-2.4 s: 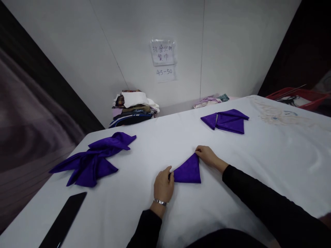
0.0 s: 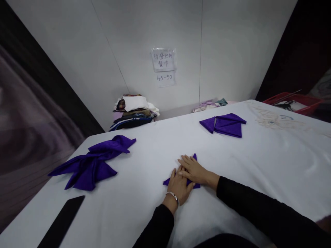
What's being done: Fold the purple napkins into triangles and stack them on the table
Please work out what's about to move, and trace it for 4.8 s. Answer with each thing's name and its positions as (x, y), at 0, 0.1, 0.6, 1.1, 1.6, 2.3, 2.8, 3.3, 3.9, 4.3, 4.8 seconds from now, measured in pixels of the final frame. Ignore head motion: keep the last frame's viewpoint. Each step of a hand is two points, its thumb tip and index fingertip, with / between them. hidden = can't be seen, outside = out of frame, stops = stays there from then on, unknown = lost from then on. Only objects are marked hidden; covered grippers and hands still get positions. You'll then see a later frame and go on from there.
left hand: (194, 183)/(191, 166) (195, 183)/(190, 168) (187, 186)/(184, 172) (165, 188)/(164, 182) (166, 183)/(166, 185) unknown
right hand: (180, 173)/(177, 160) (183, 167)/(181, 156) (185, 166)/(183, 156) (185, 166)/(183, 156) (184, 165)/(182, 154) (183, 165)/(181, 154) (183, 162)/(182, 153) (183, 163)/(182, 153) (184, 159)/(184, 150) (188, 152)/(189, 144) (200, 164)/(189, 158)

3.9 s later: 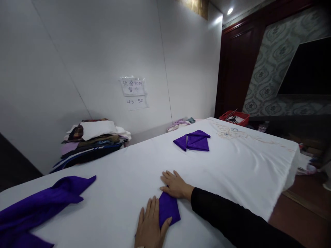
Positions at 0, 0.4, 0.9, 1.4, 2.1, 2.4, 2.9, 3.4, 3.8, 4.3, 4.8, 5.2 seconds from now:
purple cloth napkin: (168, 209) (168, 209) (166, 213) (166, 214) (155, 215) (158, 217) (151, 222) stops
right hand: (161, 189)/(160, 177) (164, 178)/(165, 168) (178, 190)/(166, 186) (179, 193)/(167, 186) (175, 196)/(176, 194) (176, 198)/(179, 196) (136, 242)/(136, 208) (158, 220)/(155, 196) (168, 217)/(162, 196) (168, 218)/(162, 196) (163, 216)/(159, 193) (144, 217)/(142, 194)

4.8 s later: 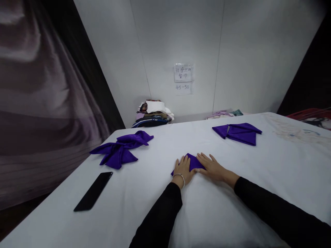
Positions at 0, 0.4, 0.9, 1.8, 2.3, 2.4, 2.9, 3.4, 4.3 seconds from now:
purple cloth napkin: (193, 163) (193, 163) (193, 163) (193, 163) (193, 163) (193, 163) (193, 163) (184, 165) (183, 164)
left hand: (196, 168)/(190, 157) (192, 168)/(192, 155) (194, 167)/(188, 156) (193, 167)/(188, 155) (186, 172)/(180, 160) (181, 174)/(175, 162) (171, 174)/(170, 167) (173, 172)/(175, 170) (172, 172)/(173, 172)
right hand: (196, 170)/(194, 156) (183, 164)/(182, 152) unknown

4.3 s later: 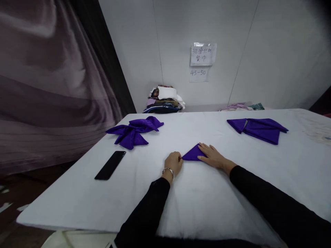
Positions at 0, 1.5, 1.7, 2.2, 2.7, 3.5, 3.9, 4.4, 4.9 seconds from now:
purple cloth napkin: (194, 154) (194, 153) (195, 153) (199, 152) (200, 150) (207, 165) stops
left hand: (180, 160)/(181, 159) (191, 160)/(185, 150) (189, 151)/(184, 147) (195, 152)/(194, 151) (193, 149)/(194, 148) (199, 175)/(205, 167) (202, 179)/(209, 166) (203, 175)/(206, 168) (185, 163)/(185, 160)

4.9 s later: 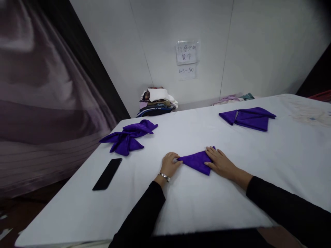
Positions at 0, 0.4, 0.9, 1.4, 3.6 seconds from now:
purple cloth napkin: (199, 162) (199, 162) (199, 162) (198, 160) (207, 157)
left hand: (181, 161)/(180, 158) (183, 163)/(181, 162) (181, 156)/(181, 161) (180, 156)/(179, 160) (203, 155)/(199, 159)

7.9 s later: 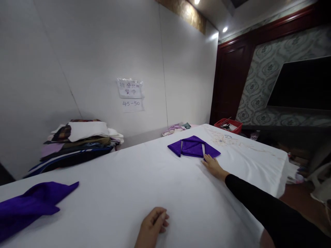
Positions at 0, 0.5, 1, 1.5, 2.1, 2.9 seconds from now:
purple cloth napkin: (36, 200) (36, 200) (36, 200) (36, 200) (45, 230) (131, 229)
left hand: (165, 211)/(166, 214) (79, 229)/(81, 228) outside outside outside outside
right hand: (202, 162)/(202, 157) (169, 241)/(158, 220) outside (53, 241)/(56, 226) outside (129, 219)/(128, 238)

